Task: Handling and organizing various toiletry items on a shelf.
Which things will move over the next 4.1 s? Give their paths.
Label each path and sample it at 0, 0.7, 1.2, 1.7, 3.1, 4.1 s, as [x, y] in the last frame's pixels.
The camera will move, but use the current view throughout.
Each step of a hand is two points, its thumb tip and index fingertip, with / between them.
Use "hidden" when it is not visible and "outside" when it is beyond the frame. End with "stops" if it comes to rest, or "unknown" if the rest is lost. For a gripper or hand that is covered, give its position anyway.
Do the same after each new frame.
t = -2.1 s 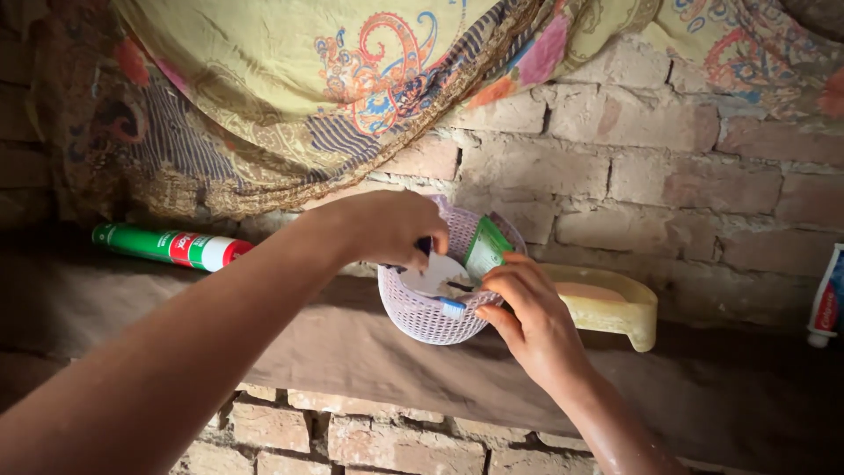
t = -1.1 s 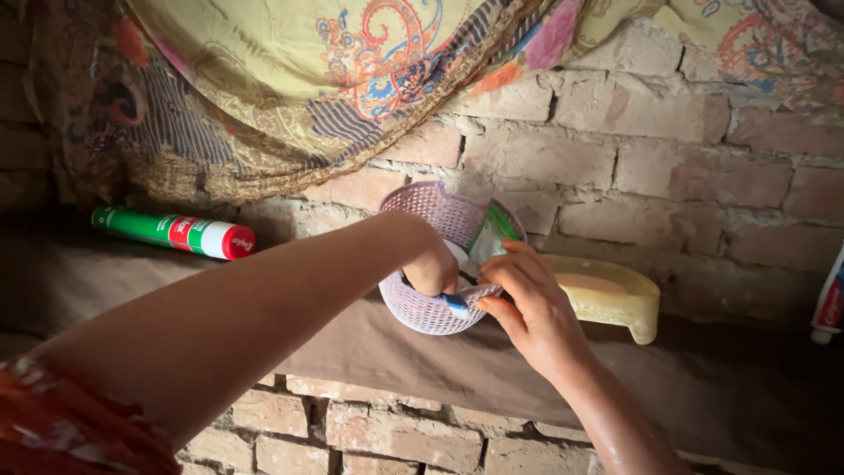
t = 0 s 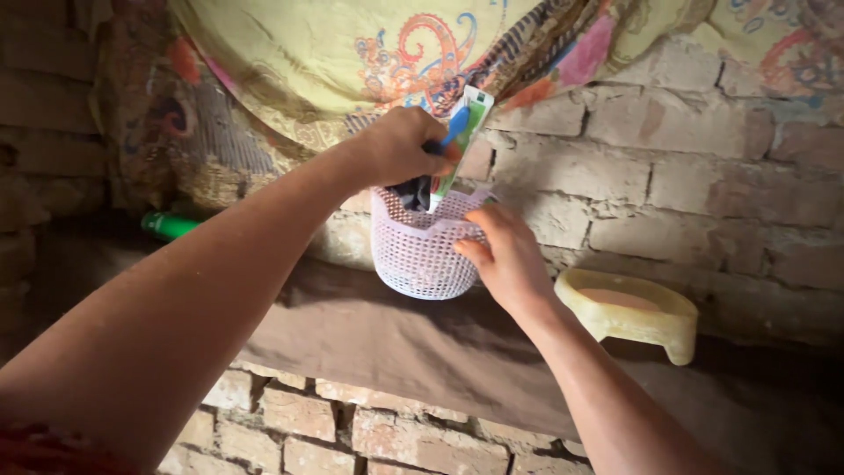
blue toothbrush: [442, 142] [437, 134] [512, 151] [546, 170] [599, 285] [504, 417]
green and white toothpaste tube: [459, 148] [452, 144] [535, 177] [588, 213] [638, 278] [638, 278]
small dark cloth: [413, 193] [407, 184] [487, 211] [526, 228] [536, 324] [511, 390]
left hand: [443, 173]/[449, 158] [437, 164]/[441, 152] [524, 191]/[530, 182] [564, 199]/[560, 203] [579, 307]/[566, 288] [495, 342]/[501, 337]
right hand: [457, 244]/[467, 217] [460, 231]/[475, 192] [531, 216]/[532, 190] [601, 226]/[594, 212] [636, 270]/[619, 264] [528, 354]/[515, 339]

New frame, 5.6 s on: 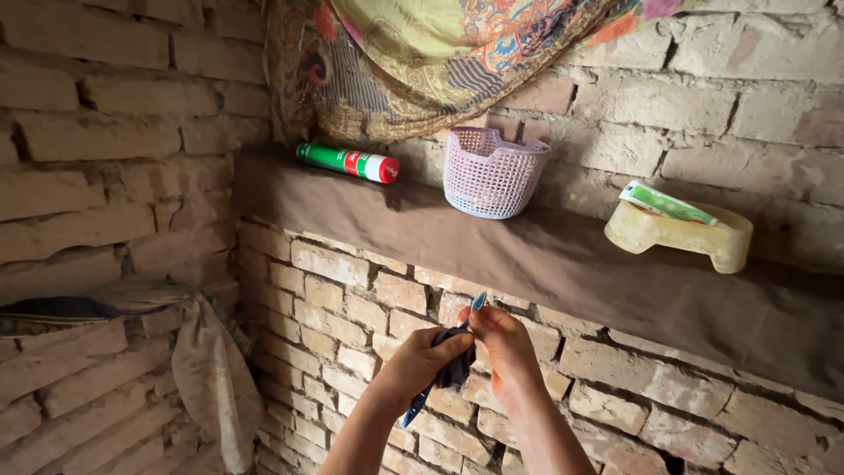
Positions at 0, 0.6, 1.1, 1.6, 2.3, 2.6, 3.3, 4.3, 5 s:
blue toothbrush: [443, 356] [451, 351] [463, 344] [463, 348] [443, 367] [459, 354] [479, 345] [421, 355] [401, 360]
small dark cloth: [454, 362] [443, 387] [438, 400] [445, 410] [448, 388] [448, 393] [447, 411] [398, 341] [395, 353]
left hand: [469, 335]/[465, 357] [458, 364]/[455, 385] [450, 374]/[449, 398] [458, 382]/[461, 401] [456, 358]/[457, 379] [459, 365]/[456, 390] [454, 382]/[457, 407] [390, 329]/[384, 313] [394, 329]/[406, 342]
right hand: [471, 313]/[465, 316] [474, 309]/[469, 314] [484, 308]/[474, 311] [472, 311]/[467, 317] [461, 326]/[458, 329] [478, 318]/[469, 321] [499, 307]/[487, 310] [416, 369]/[411, 386] [405, 365]/[399, 391]

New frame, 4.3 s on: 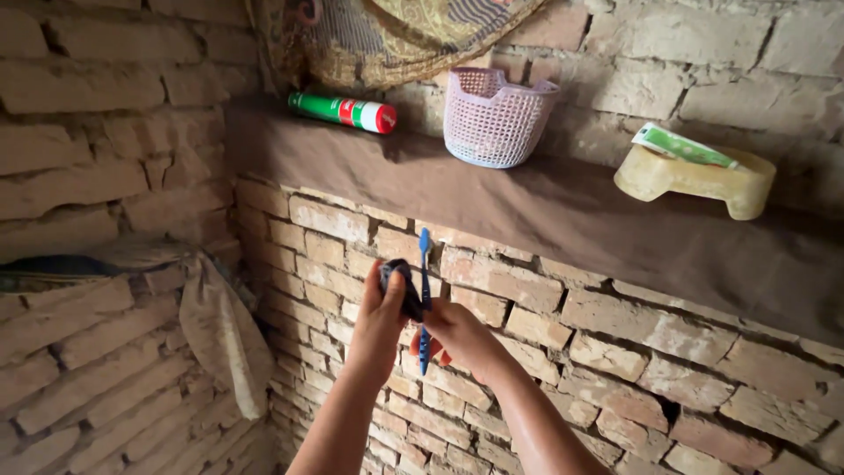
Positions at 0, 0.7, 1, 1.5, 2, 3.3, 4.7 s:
blue toothbrush: [425, 301] [405, 305] [398, 309] [381, 296] [379, 296] [376, 300] [375, 293]
small dark cloth: [402, 288] [399, 299] [383, 282] [365, 269] [368, 280] [366, 290] [395, 303]
left hand: [394, 275]/[388, 261] [398, 276]/[410, 289] [371, 262]/[386, 269] [362, 250]/[375, 263] [367, 264]/[378, 274] [359, 273]/[372, 281] [387, 286]/[398, 294]
right hand: [420, 314]/[415, 331] [409, 311]/[404, 335] [409, 320]/[397, 339] [407, 325]/[397, 344] [413, 319]/[401, 338] [409, 336]/[410, 343] [417, 317]/[417, 335]

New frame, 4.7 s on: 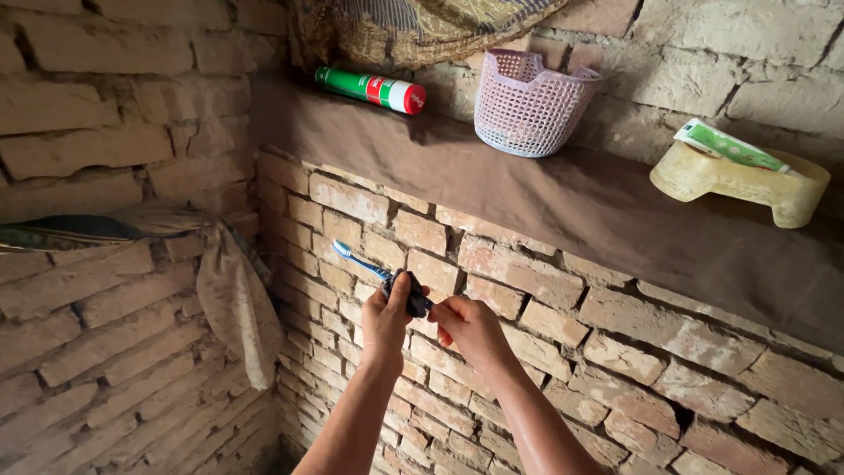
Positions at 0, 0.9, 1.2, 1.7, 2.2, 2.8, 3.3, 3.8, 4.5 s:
blue toothbrush: [392, 282] [398, 279] [409, 269] [457, 281] [475, 280] [477, 279] [468, 275] [467, 277] [466, 283]
small dark cloth: [411, 294] [422, 301] [419, 307] [447, 315] [444, 335] [441, 332] [448, 319] [448, 329] [447, 312]
left hand: [404, 277]/[415, 285] [416, 288]/[428, 300] [422, 286]/[428, 306] [459, 313]/[450, 327] [454, 321]/[451, 344] [450, 311]/[437, 331] [461, 317]/[446, 318] [457, 307]/[444, 324] [461, 310]/[438, 319]
right hand: [433, 309]/[432, 328] [436, 314]/[434, 328] [446, 294]/[447, 307] [455, 281]/[455, 281] [474, 274]/[472, 278] [476, 273]/[472, 270] [463, 279]/[463, 282] [462, 283]/[458, 282] [460, 286]/[463, 288]

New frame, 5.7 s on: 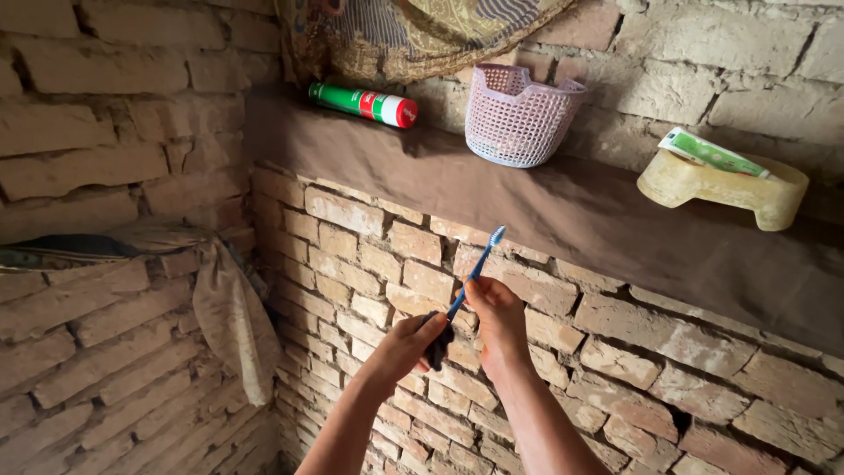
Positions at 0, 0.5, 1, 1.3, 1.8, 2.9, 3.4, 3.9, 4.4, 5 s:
blue toothbrush: [468, 286] [455, 296] [441, 306] [437, 305] [425, 301] [418, 299] [410, 305] [414, 305] [426, 303] [449, 309]
small dark cloth: [438, 342] [429, 297] [431, 279] [420, 276] [415, 284] [403, 287] [395, 293] [401, 291] [419, 296] [448, 300]
left hand: [441, 316]/[449, 339] [419, 280]/[434, 290] [453, 275]/[433, 265] [436, 268]/[440, 279] [419, 258]/[429, 273] [415, 270]/[410, 257] [402, 276]/[400, 266] [407, 273]/[410, 266] [434, 286]/[440, 290] [463, 306]/[457, 309]
right hand: [464, 283]/[463, 287] [448, 301]/[449, 299] [440, 310]/[440, 298] [435, 311]/[434, 304] [431, 324]/[429, 328] [429, 332]/[423, 335] [424, 332]/[419, 341] [426, 333]/[420, 341] [451, 304]/[445, 320] [459, 278]/[460, 280]

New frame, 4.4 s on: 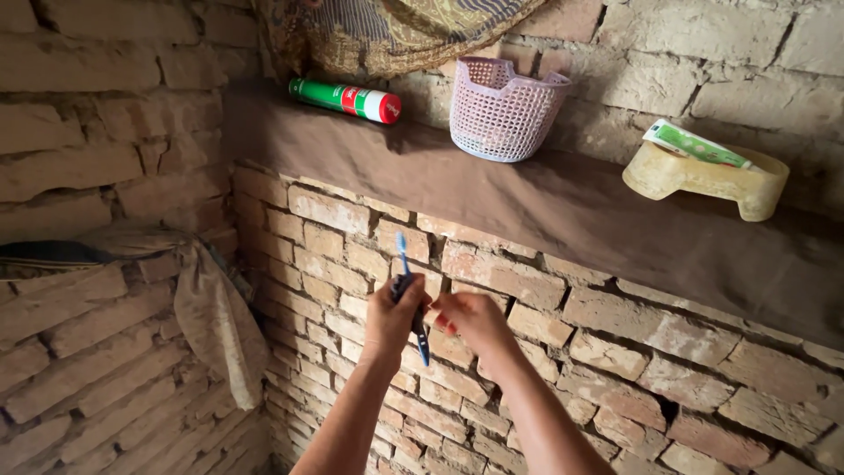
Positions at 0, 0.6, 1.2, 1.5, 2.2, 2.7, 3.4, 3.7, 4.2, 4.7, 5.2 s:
blue toothbrush: [414, 301] [437, 306] [490, 285] [537, 280] outside outside outside outside outside outside outside
small dark cloth: [406, 294] [436, 297] [476, 306] [522, 304] [711, 279] outside outside outside outside outside [842, 200]
left hand: [421, 284]/[428, 287] [451, 303]/[445, 306] [496, 310]/[484, 310] [543, 310]/[525, 316] [742, 289]/[725, 274] outside outside outside outside outside outside/[841, 185]
right hand: [439, 301]/[434, 317] [446, 275]/[447, 277] [490, 274]/[494, 264] [537, 274]/[546, 263] outside outside outside outside outside outside outside

